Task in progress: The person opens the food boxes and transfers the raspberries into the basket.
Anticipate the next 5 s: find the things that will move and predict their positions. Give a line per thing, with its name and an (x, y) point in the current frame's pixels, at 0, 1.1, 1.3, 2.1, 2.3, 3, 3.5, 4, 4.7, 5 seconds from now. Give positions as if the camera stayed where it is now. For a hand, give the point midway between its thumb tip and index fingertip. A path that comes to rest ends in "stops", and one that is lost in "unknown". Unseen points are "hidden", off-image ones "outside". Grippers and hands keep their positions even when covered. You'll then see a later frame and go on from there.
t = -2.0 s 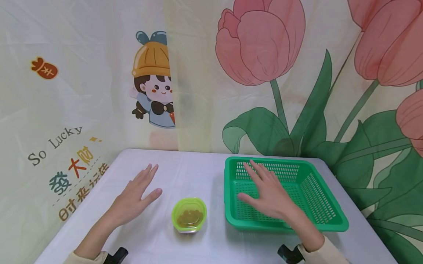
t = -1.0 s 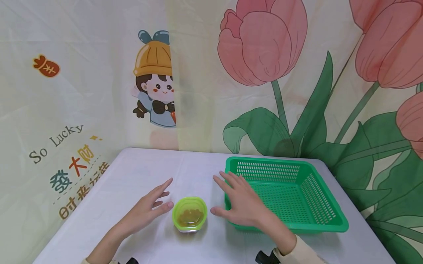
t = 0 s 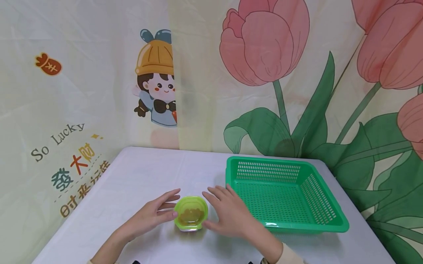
left hand: (168, 200) (170, 205) (169, 205) (168, 207) stops
right hand: (192, 205) (188, 217) (187, 218) (182, 219) stops

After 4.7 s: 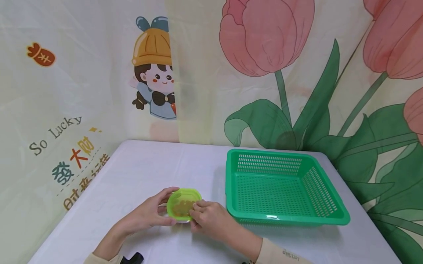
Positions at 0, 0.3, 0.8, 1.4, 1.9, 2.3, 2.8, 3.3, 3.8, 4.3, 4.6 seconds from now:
lime green lid: (184, 204) (185, 204) (184, 204) (183, 199) (182, 194) (184, 184) (185, 175) (187, 173) (191, 174) (193, 176) (192, 178)
right hand: (183, 215) (184, 215) (184, 215) (183, 212) (182, 204) (181, 191) (183, 177) (185, 173) (190, 172) (194, 173) (193, 174)

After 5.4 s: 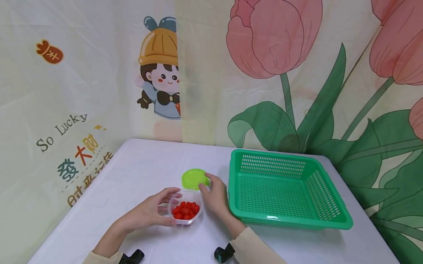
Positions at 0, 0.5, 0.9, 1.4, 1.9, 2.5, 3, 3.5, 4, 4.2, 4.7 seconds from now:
red raspberry: hidden hidden hidden hidden hidden hidden hidden (188, 214) (189, 211) (194, 205) (222, 169)
right hand: (192, 177) (185, 173) (180, 178) (180, 194) (178, 205) (178, 212) (176, 214) (177, 214) (179, 209) (185, 204) (212, 168)

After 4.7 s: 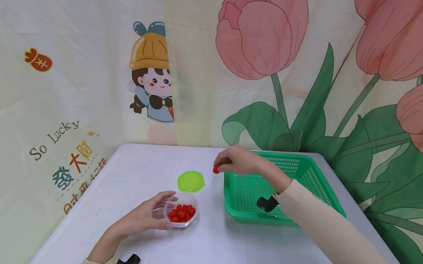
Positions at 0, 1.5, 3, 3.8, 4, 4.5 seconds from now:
red raspberry: (216, 170) (240, 175) (240, 180) stops
right hand: (206, 169) (228, 172) (231, 168) (202, 181) (194, 185) (180, 197)

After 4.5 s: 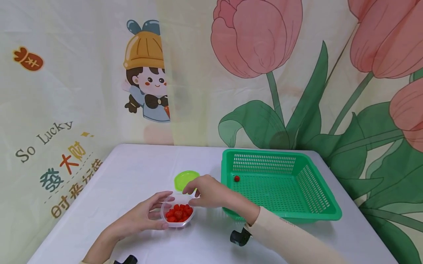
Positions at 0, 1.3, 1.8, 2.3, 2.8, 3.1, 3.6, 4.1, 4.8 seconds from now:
red raspberry: hidden hidden (178, 214) (178, 213) (187, 198) (202, 176) (230, 157) (239, 160) (244, 170)
right hand: (176, 197) (167, 212) (167, 213) (168, 211) (177, 197) (191, 177) (218, 158) (228, 161) (232, 169)

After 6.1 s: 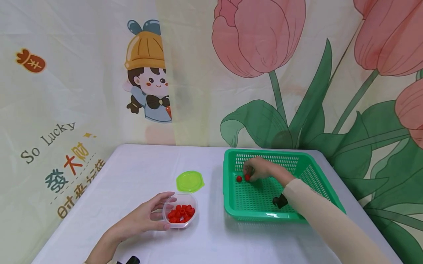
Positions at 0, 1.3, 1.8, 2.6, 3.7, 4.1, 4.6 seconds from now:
right hand: (236, 176) (219, 175) (197, 187) (175, 204) (167, 214) (164, 217) (163, 218)

